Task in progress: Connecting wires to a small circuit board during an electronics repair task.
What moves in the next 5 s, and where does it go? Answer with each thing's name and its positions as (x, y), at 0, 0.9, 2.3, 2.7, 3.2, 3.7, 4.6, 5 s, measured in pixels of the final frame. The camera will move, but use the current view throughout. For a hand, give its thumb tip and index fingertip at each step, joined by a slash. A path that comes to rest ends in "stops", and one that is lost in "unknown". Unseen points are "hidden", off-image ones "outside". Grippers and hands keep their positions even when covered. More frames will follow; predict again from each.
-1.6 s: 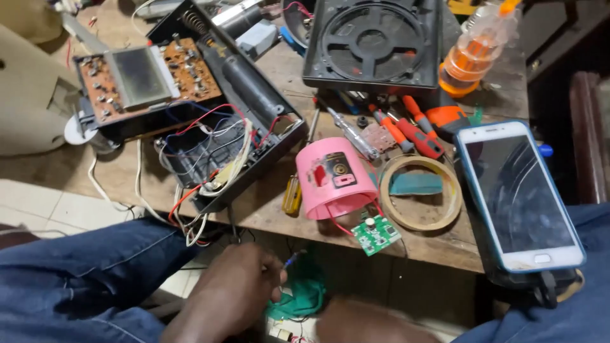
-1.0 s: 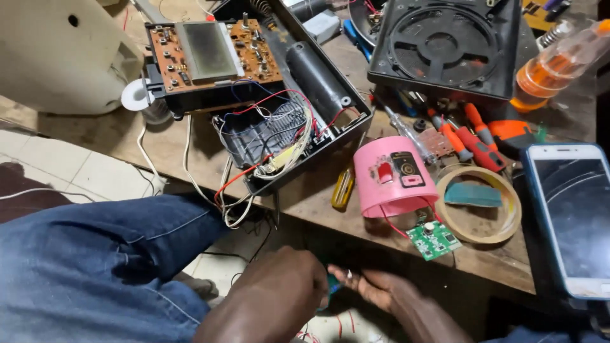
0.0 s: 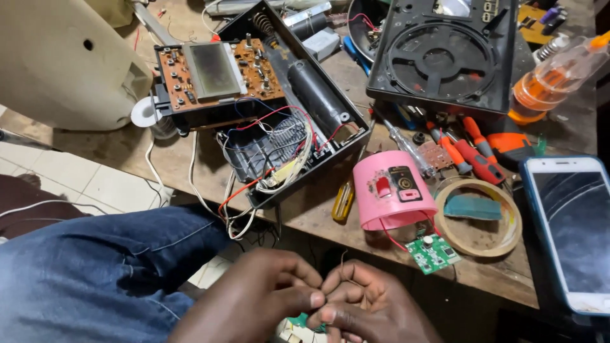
thin blue and brown wire pair: (329, 286) (334, 288) (419, 298) (407, 283) (412, 280) (413, 270) hidden hidden
left hand: (320, 296)/(322, 300) (324, 261)/(330, 262) (401, 255)/(405, 260) (402, 256)/(409, 263) (398, 246)/(401, 255) (405, 243)/(408, 252) (408, 248)/(413, 247) (405, 253)/(411, 248)
right hand: (319, 312)/(322, 298) (371, 288)/(351, 277) (488, 238)/(491, 229) (492, 241)/(476, 188) (485, 229)/(473, 233) (454, 240)/(443, 215) (475, 240)/(482, 217) (471, 245)/(484, 220)

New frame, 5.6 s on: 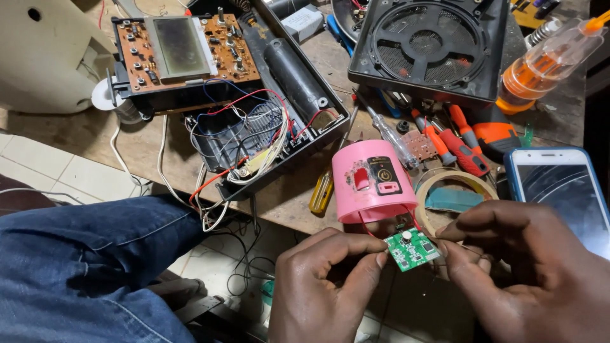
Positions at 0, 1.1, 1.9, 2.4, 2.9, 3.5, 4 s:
thin blue and brown wire pair: hidden (434, 267) (433, 280) (439, 272) (437, 274) (434, 278) hidden
left hand: (381, 254)/(385, 246) (380, 255)/(387, 249) (381, 256)/(388, 251) (381, 256)/(387, 250) (376, 266)/(390, 253) (385, 245)/(380, 263) (393, 252)/(389, 257)
right hand: (445, 246)/(468, 217) (443, 235)/(456, 217) (443, 236)/(454, 222) (441, 238)/(450, 224) (442, 235)/(449, 226) (445, 239)/(453, 224) (448, 237)/(455, 226)

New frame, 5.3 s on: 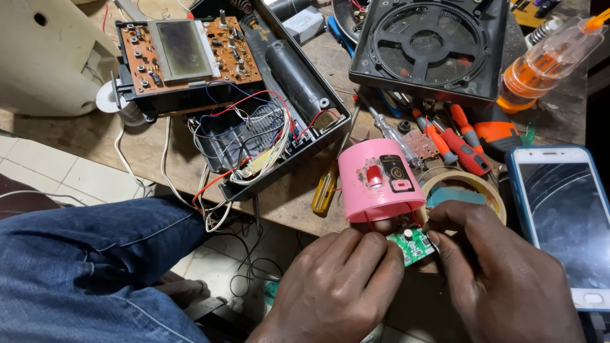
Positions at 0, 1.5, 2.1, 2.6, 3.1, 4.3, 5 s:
thin blue and brown wire pair: (431, 242) (393, 275) (398, 281) (377, 298) (391, 309) (438, 249) (421, 263)
left hand: (389, 246)/(386, 255) (402, 295)/(394, 264) (404, 294)/(393, 289) (328, 228)/(318, 221) (344, 267)/(355, 248) (377, 243)/(392, 238) (378, 263)/(393, 244)
right hand: (439, 237)/(437, 214) (415, 277)/(418, 258) (411, 292)/(396, 281) (508, 313)/(479, 300) (431, 322)/(421, 296) (446, 238)/(447, 228) (438, 244)/(435, 228)

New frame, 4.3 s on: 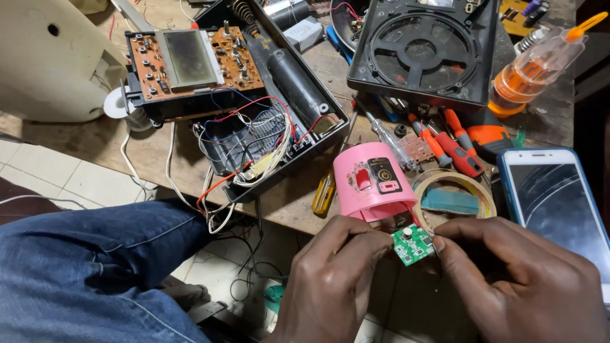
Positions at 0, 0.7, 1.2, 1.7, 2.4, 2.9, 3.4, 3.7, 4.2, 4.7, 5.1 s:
small green circuit board: (413, 244) (405, 246) (404, 245) (402, 244) (397, 244) (396, 245) (395, 247) (393, 247) (396, 249) stops
thin blue and brown wire pair: (434, 248) (418, 262) (413, 260) (412, 259) (406, 259) (405, 259) (406, 260) (404, 260) stops
left hand: (376, 242)/(391, 237) (378, 262)/(392, 243) (378, 254)/(387, 240) (368, 263)/(382, 245) (394, 254)/(377, 256) (394, 252)/(374, 259) (390, 254)/(376, 253) (370, 255)/(375, 253) (385, 250)/(380, 250) (388, 247)/(380, 252) (389, 247)/(380, 254)
right hand: (442, 238)/(442, 228) (434, 244)/(432, 229) (432, 248)/(431, 234) (431, 246)/(428, 235) (424, 240)/(425, 233) (422, 237)/(423, 229) (419, 237)/(419, 225) (417, 236)/(415, 229) (413, 233)/(415, 228) (412, 234)/(409, 228) (411, 232)/(412, 238)

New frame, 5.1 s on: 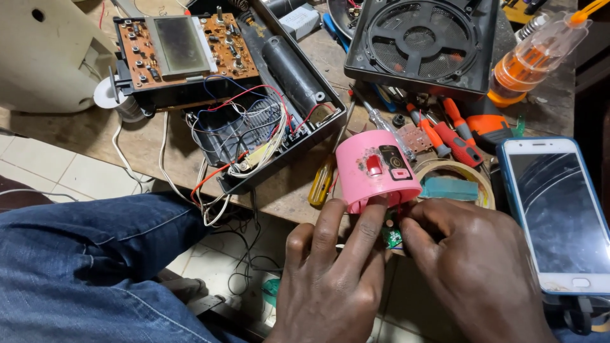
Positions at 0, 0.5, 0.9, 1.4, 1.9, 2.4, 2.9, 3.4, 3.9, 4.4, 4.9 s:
thin blue and brown wire pair: (396, 250) (395, 249) (396, 252) (369, 249) (349, 303) (360, 279) (389, 265) (357, 280) (380, 251) (388, 247) (372, 256)
left hand: (385, 236)/(375, 243) (379, 233)/(372, 243) (384, 238)/(374, 243) (365, 228)/(354, 229) (318, 236)/(318, 234) (332, 235)/(327, 232) (353, 269)/(348, 246) (370, 269)/(375, 256) (378, 264)/(383, 259) (384, 268)/(388, 255) (364, 257)/(363, 250)
right hand: (408, 222)/(409, 228) (408, 223)/(409, 229) (407, 224)/(413, 220) (423, 242)/(418, 237) (378, 310)/(381, 318) (423, 302)/(423, 283) (459, 280)/(460, 262) (392, 280)/(392, 267) (392, 264)/(396, 252) (393, 266)/(392, 238) (386, 269)/(391, 263)

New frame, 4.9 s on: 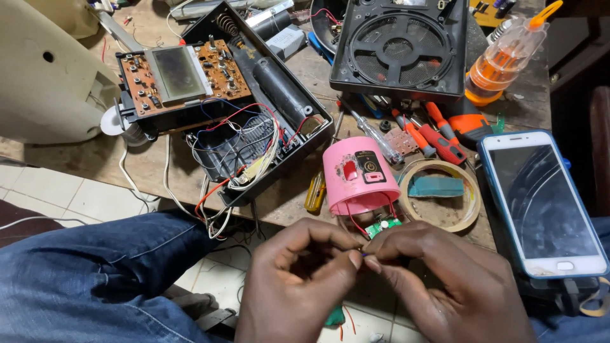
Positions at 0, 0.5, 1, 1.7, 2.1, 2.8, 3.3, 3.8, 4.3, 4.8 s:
thin blue and brown wire pair: (363, 253) (359, 247) (361, 259) (400, 247) (377, 267) (362, 257) (331, 267) (379, 291) (383, 293) (375, 267)
left hand: (356, 255)/(355, 249) (350, 253)/(348, 249) (352, 244)/(347, 244) (369, 257)/(359, 236) (370, 263)/(370, 259) (351, 251)/(368, 241) (297, 214)/(295, 192) (363, 250)/(358, 249) (370, 261)/(371, 252) (355, 245)/(362, 248)
right hand: (377, 264)/(381, 259) (353, 266)/(364, 258) (375, 262)/(372, 262) (429, 232)/(417, 242) (419, 237)/(413, 240) (375, 265)/(374, 263) (365, 296)/(362, 285) (384, 266)/(379, 244) (388, 261)/(387, 254) (395, 276)/(394, 240)

